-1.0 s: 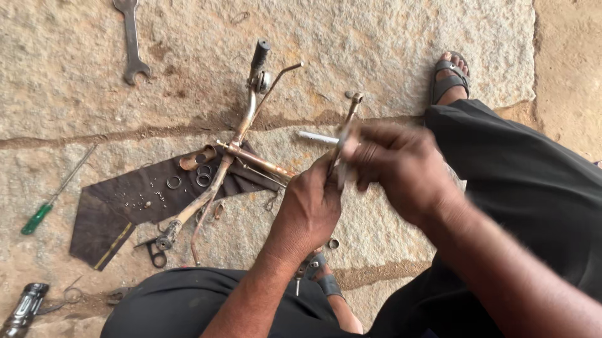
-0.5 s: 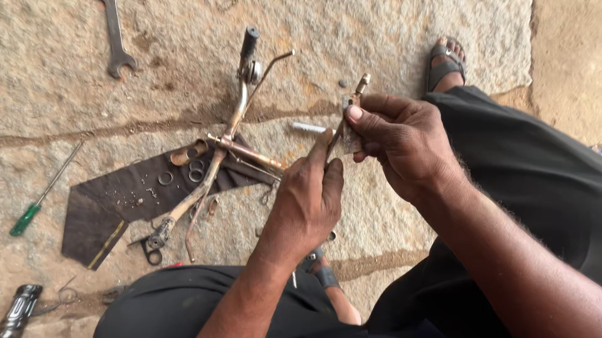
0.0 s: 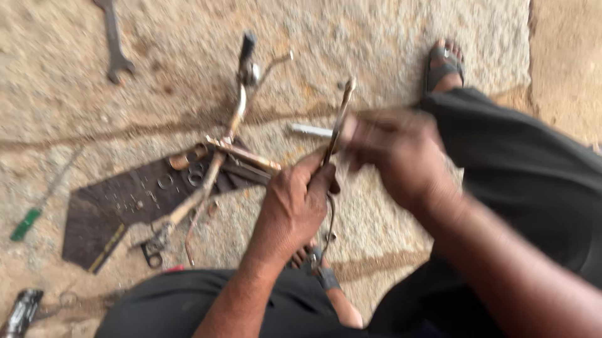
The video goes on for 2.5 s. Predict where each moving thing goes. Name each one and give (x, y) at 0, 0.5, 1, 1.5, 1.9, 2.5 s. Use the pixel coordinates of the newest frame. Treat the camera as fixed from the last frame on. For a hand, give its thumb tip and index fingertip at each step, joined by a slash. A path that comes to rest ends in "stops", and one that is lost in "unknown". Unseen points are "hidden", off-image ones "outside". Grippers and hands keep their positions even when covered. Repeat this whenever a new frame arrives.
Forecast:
small flat metal scraper blade: (342, 141) (335, 167) (336, 155) (330, 161) (344, 144) (341, 136)
left hand: (328, 167)/(335, 159) (334, 167)/(335, 157) (331, 160)/(337, 157) (323, 160)/(329, 147) (321, 166)/(324, 149) (329, 167)/(333, 162)
right hand: (344, 123)/(339, 116) (342, 135)/(336, 135) (346, 124)/(338, 123) (335, 124)/(329, 117) (349, 135)/(342, 126) (348, 125)/(342, 126)

